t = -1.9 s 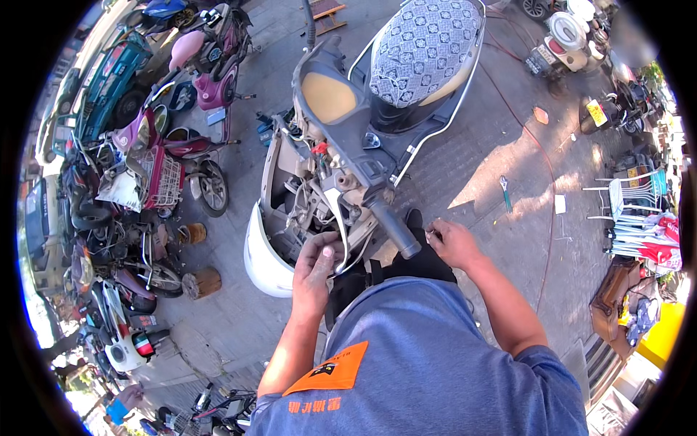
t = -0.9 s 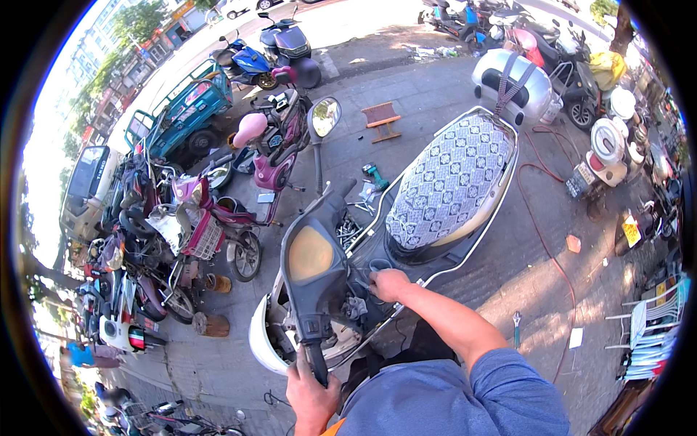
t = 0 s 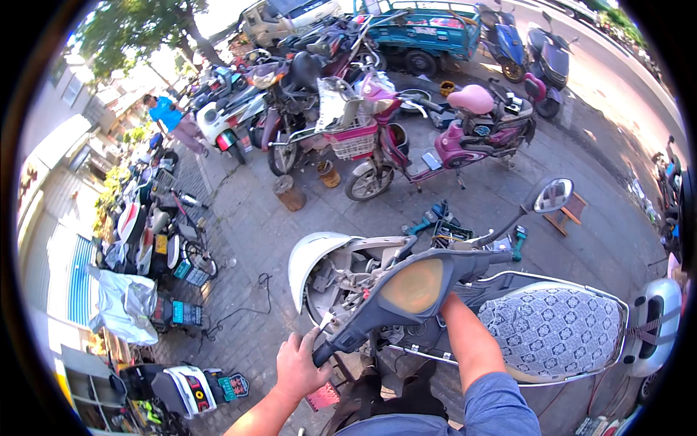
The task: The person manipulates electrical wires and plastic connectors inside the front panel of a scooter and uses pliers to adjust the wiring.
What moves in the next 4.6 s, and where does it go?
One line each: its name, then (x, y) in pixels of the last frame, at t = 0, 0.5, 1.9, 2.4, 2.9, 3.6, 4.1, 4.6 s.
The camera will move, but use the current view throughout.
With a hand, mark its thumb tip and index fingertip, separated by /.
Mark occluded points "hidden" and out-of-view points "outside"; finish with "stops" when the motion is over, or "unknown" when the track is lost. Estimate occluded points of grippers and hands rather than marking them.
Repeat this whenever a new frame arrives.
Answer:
left hand: (324, 363)/(316, 331) (325, 363)/(316, 330) (326, 361)/(317, 328) (323, 359)/(315, 327) (319, 358)/(313, 326) (348, 353)/(317, 330) stops
right hand: (415, 281)/(414, 274) (411, 268)/(410, 261) (479, 282)/(486, 247) (481, 284)/(476, 245) (478, 279)/(484, 243) (479, 279)/(487, 238) (479, 281)/(487, 240) (485, 280)/(490, 242)

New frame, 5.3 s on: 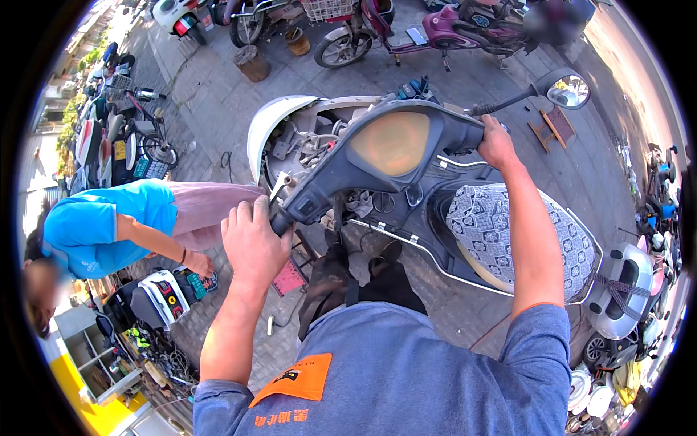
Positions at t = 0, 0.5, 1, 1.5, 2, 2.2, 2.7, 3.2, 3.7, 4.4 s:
white scooter with grey handlebar and patterned seat: (403, 169) (399, 173) (397, 179) (393, 177) (313, 163) (309, 165) (306, 185) (333, 175) (405, 172) (417, 160)
left hand: (286, 231)/(265, 200) (288, 232)/(266, 203) (295, 232)/(269, 203) (298, 230)/(271, 199) (291, 262)/(286, 203) (282, 267)/(289, 211) (275, 250)/(289, 217) (275, 258)/(293, 241) (269, 256)/(270, 212) (286, 236)/(273, 196)
right hand: (474, 146)/(480, 113) (471, 158)/(481, 124) (477, 161)/(484, 124) (476, 161)/(484, 123) (386, 256)/(395, 244) (335, 265)/(341, 256) (236, 254)/(262, 233) (291, 260)/(306, 246) (402, 180)/(407, 180) (387, 152)/(392, 143)

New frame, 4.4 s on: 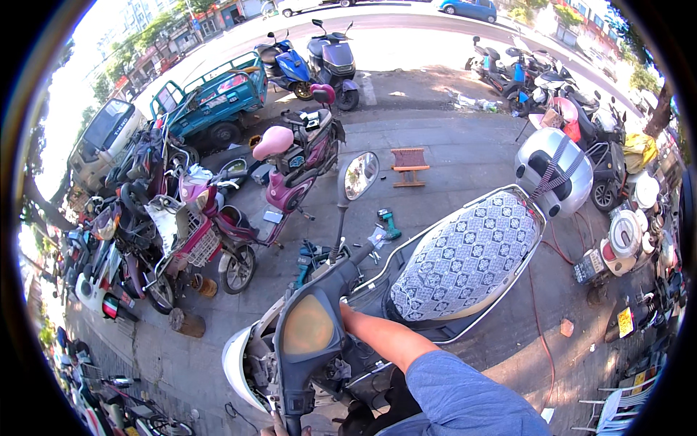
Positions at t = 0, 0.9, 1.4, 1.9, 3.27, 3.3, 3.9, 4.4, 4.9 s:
white scooter with grey handlebar and patterned seat: (332, 322) (327, 322) (325, 334) (321, 336) (306, 356) (306, 354) (338, 333) (341, 325) (339, 326)
left hand: (306, 428)/(275, 412) (308, 431)/(277, 414) (315, 432)/(282, 415) (317, 430)/(283, 413) (321, 430)/(290, 412) (322, 431)/(291, 413) (312, 431)/(285, 417) stops
right hand: (322, 326)/(319, 317) (328, 321)/(324, 312) (331, 319)/(327, 310) (330, 319)/(325, 310) (371, 315)/(368, 306) (377, 312)/(374, 303) (363, 285)/(347, 258) (362, 281)/(347, 253) (365, 289)/(346, 254)

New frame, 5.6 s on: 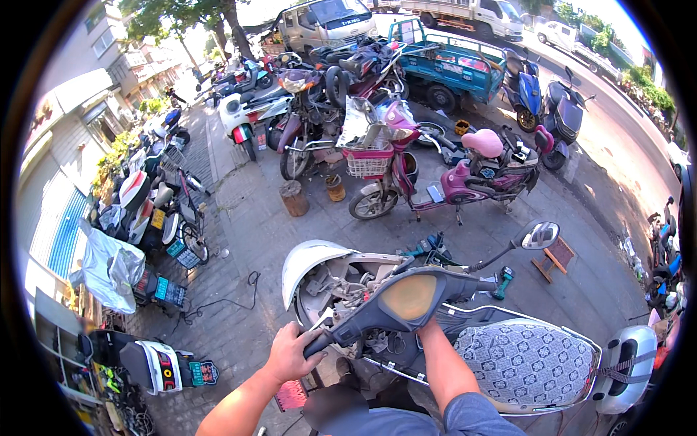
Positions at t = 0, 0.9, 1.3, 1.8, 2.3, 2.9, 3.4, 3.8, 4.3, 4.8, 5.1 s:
left hand: (323, 357)/(319, 333) (325, 361)/(323, 334) (359, 394)/(345, 373) (372, 406)/(357, 388) stops
right hand: (420, 291)/(411, 289) (414, 273)/(409, 276) (415, 279)/(417, 280) (443, 303)/(446, 304) (468, 269)/(463, 235) (467, 262)/(461, 235) (463, 267)/(458, 236) (464, 264)/(458, 235) (465, 262)/(457, 235) (462, 264)/(456, 233) (460, 265)/(454, 233)

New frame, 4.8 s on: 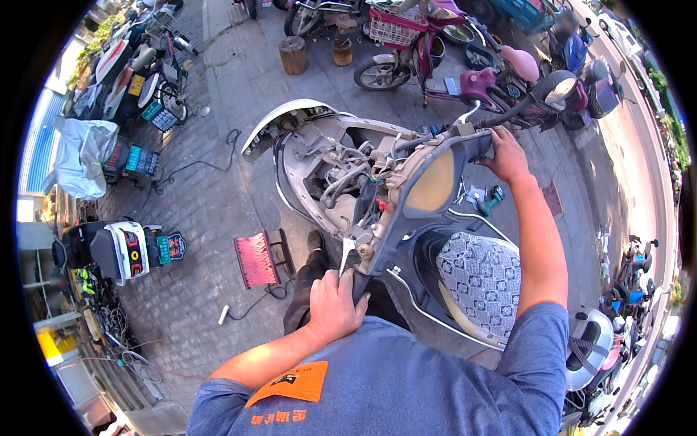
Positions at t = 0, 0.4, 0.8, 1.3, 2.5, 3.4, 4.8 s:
white scooter with grey handlebar and patterned seat: (419, 207) (419, 205) (429, 207) (418, 204) (381, 218) (400, 204) (385, 210)
bundle of colored wires with connector: hidden hidden hidden hidden hidden (384, 173) (382, 204)
left hand: (366, 298)/(350, 270) (365, 303)/(349, 272) (365, 302)/(348, 272) (366, 299)/(349, 271) (306, 299)/(320, 268) (373, 176)/(378, 170) (363, 211)/(377, 203)
right hand: (484, 161)/(488, 126) (481, 161)/(485, 126) (479, 159)/(481, 125) (479, 161)/(484, 125) (335, 288)/(347, 272) (337, 298)/(366, 299) (382, 208)/(387, 207)

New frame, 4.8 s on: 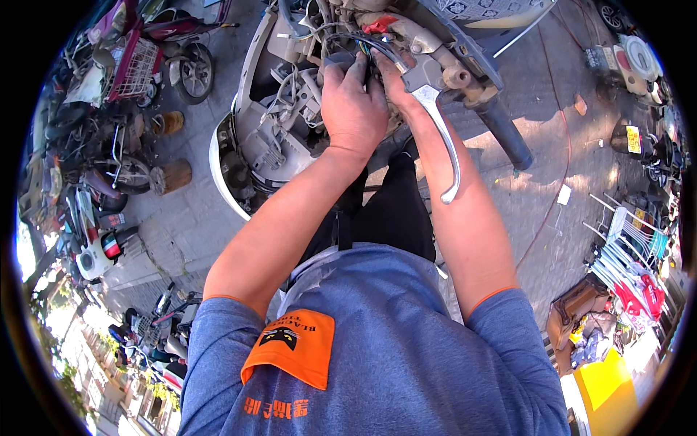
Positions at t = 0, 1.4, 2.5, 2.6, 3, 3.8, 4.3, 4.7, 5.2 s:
left hand: (375, 76)/(365, 56) (360, 61)/(362, 62) (353, 59)/(352, 60) (356, 60)/(354, 60) (360, 63)/(362, 57) (365, 62)/(370, 59) (358, 65)/(361, 61) (348, 64)/(354, 63) (346, 68)/(355, 73)
right hand: (367, 58)/(366, 53) (362, 55)/(367, 52) (373, 49)/(368, 49) (374, 50)/(368, 49) (375, 53)/(370, 50) (385, 51)/(378, 47) (364, 62)/(361, 58) (368, 60)/(363, 57) (374, 62)/(368, 56)

